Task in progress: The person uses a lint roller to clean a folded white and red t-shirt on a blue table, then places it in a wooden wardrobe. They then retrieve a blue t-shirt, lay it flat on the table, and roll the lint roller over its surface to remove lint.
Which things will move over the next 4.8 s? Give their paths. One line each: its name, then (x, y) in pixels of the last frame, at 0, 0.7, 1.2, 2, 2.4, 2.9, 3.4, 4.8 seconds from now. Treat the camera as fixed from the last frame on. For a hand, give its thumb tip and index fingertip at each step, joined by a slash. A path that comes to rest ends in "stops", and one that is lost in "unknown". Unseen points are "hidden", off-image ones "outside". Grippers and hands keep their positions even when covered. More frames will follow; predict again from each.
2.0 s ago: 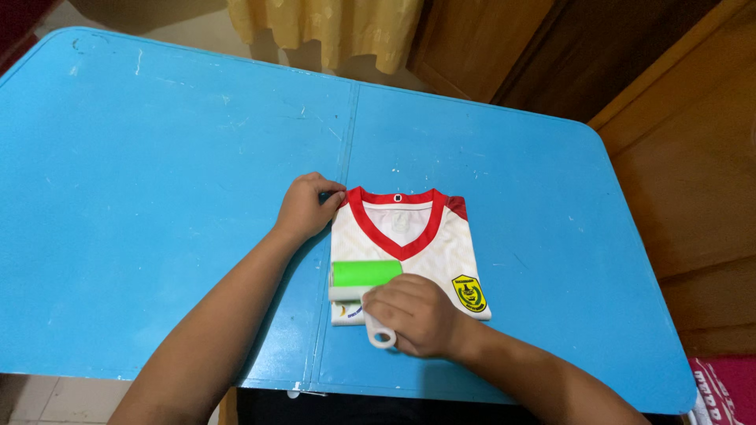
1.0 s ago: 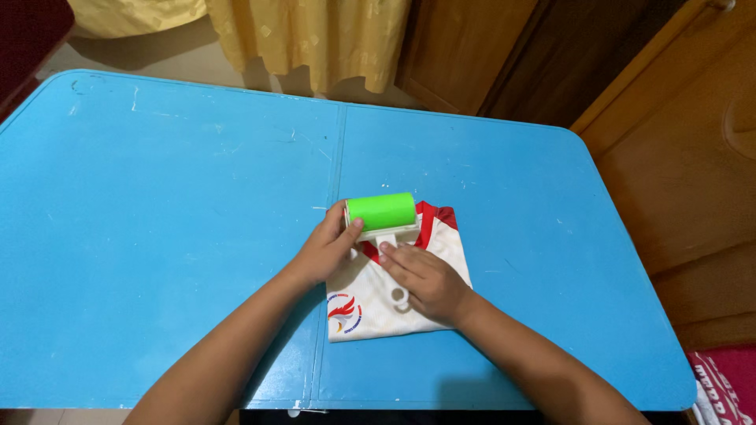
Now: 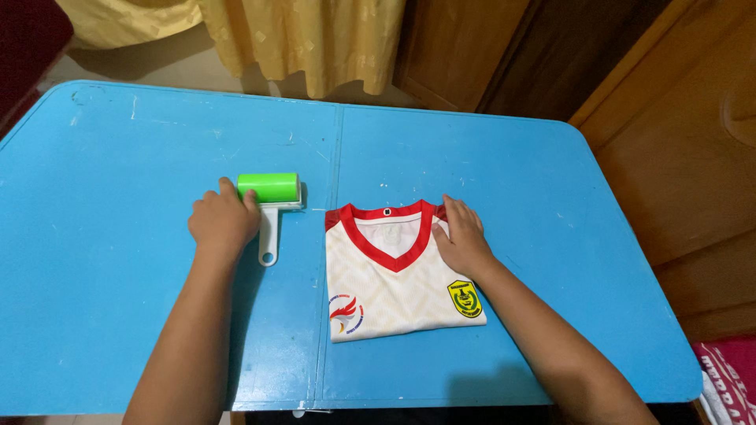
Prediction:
folded white and red t-shirt: (399, 273) (399, 273) (406, 277) (411, 278) (426, 272) (491, 270) outside outside
left hand: (252, 193)/(226, 190) (336, 243)/(323, 238) (343, 242)/(320, 214) (341, 223)/(351, 219) (341, 224)/(365, 223) (373, 224)/(383, 216) (572, 249)/(576, 251) (721, 391)/(718, 347)
right hand: (435, 227)/(447, 198) (445, 222)/(451, 217) (447, 223)/(461, 200) (433, 242)/(423, 210) (439, 223)/(424, 213) (483, 235)/(464, 220) (741, 342)/(706, 305) outside

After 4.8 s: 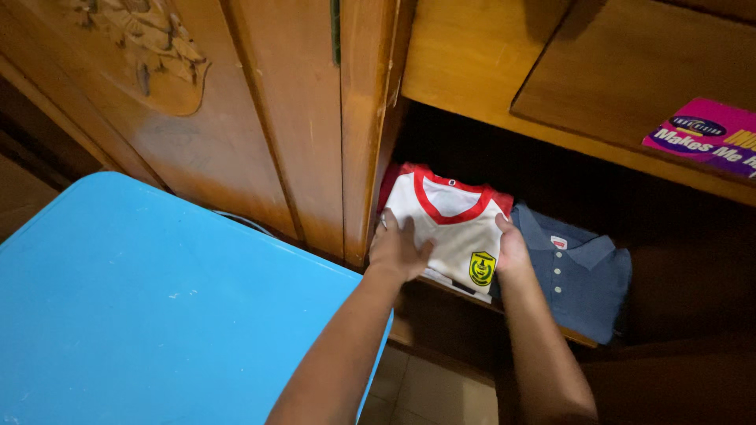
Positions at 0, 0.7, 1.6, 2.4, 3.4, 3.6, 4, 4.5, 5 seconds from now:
folded white and red t-shirt: (446, 230) (443, 228) (438, 217) (471, 418) stops
left hand: (433, 247)/(407, 214) (419, 238)/(424, 215) (428, 271)/(431, 224) (441, 268)/(429, 233) (553, 274)/(591, 203) (593, 170)/(662, 52) outside outside outside
right hand: (498, 212)/(488, 204) (491, 207)/(473, 206) (438, 233)/(459, 205) (433, 246)/(458, 214) (607, 290)/(591, 223) (657, 81)/(675, 3) outside outside outside

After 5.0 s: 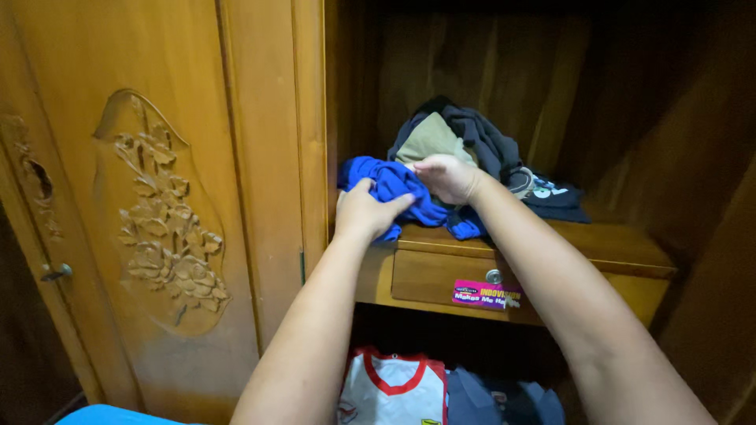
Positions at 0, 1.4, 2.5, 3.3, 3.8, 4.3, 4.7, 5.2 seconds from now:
blue t-shirt with black trim: (396, 195) (340, 229) (312, 259) outside outside outside outside outside
left hand: (409, 201)/(371, 186) (239, 262)/(254, 235) (179, 253)/(211, 225) outside outside outside outside outside
right hand: (416, 167)/(389, 177) (446, 184)/(445, 147) (385, 208)/(376, 200) (196, 291)/(196, 279) outside outside outside outside

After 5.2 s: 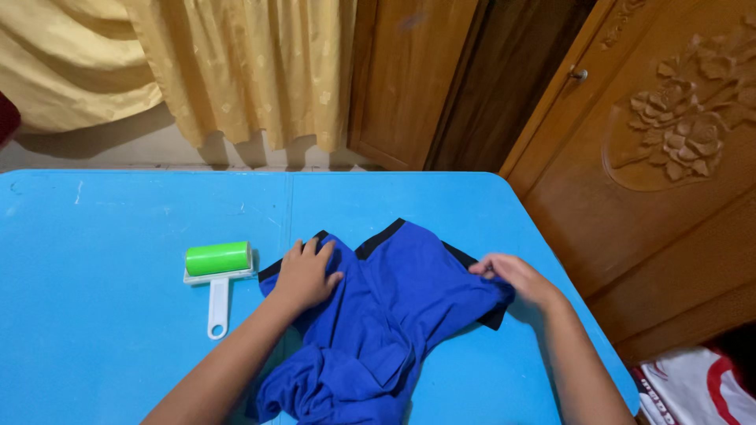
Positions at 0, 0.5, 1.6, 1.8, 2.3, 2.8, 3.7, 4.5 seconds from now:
green and white lint roller: (219, 268) (219, 268) (219, 268) (219, 268) (214, 298) (44, 370) (358, 212) (360, 220)
blue t-shirt with black trim: (378, 319) (362, 304) (327, 266) (326, 268) (330, 265) (324, 262) (338, 263) (335, 270)
left hand: (340, 278)/(333, 238) (310, 241)/(310, 232) (266, 227)/(253, 216) (215, 258)/(208, 249) (221, 309)/(195, 310) (51, 404)/(17, 422) (349, 234)/(330, 235) (273, 253)/(243, 231)
right hand: (486, 267)/(477, 270) (406, 222)/(409, 215) (421, 252)/(424, 224) (429, 255)/(431, 236) (428, 257)/(434, 248) (446, 251)/(456, 253) (457, 269)/(475, 253) (433, 259)/(460, 231)

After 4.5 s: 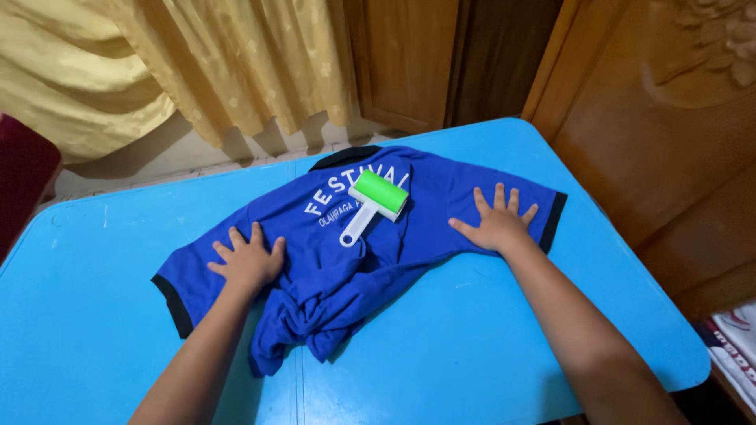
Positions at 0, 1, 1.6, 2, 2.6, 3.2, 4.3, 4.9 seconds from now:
blue t-shirt with black trim: (348, 248) (344, 234) (342, 232) (336, 234) (340, 246) (335, 264) (341, 268) (356, 296)
left hand: (284, 239)/(253, 221) (244, 234)/(220, 203) (306, 251)/(287, 229) (311, 331)/(333, 307) (303, 337)/(306, 325) (181, 401)/(182, 406) (245, 390)/(244, 378) outside
right hand: (450, 224)/(478, 189) (468, 195)/(473, 162) (441, 192)/(438, 173) (422, 284)/(418, 272) (439, 301)/(428, 293) (448, 290)/(441, 283) (459, 365)/(457, 361) (561, 359)/(559, 344)

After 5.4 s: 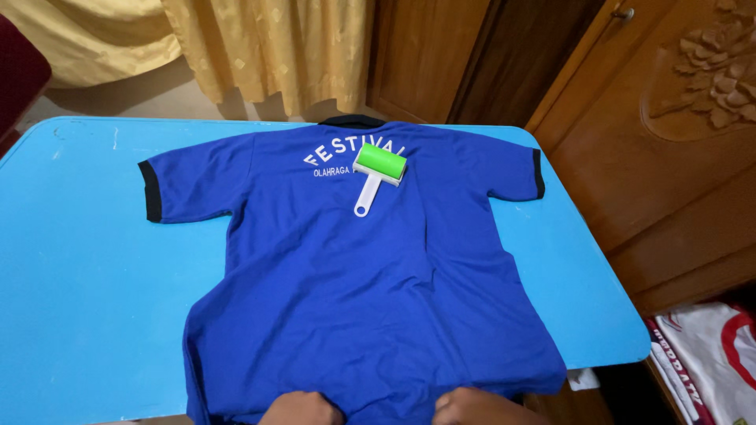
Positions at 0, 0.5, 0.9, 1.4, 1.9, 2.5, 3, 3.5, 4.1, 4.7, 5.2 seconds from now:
blue t-shirt with black trim: (366, 266) (367, 257) (367, 264) (371, 267) (364, 272) (360, 262) (356, 246) (361, 227) stops
left hand: outside/(354, 424) outside/(361, 407) (306, 332)/(288, 299) (269, 319)/(227, 276) (290, 221)/(248, 201) (303, 169)/(280, 151) (323, 148)/(309, 134) (330, 143)/(317, 126) (340, 158)/(338, 136) (329, 116)/(313, 120) (326, 108)/(320, 102)
right hand: outside outside (468, 334)/(473, 298) (492, 343)/(493, 295) (441, 218)/(459, 191) (407, 171)/(420, 152) (397, 153)/(411, 134) (409, 136)/(425, 121) (391, 151)/(404, 134) (398, 145)/(409, 125) (399, 149)/(408, 126)

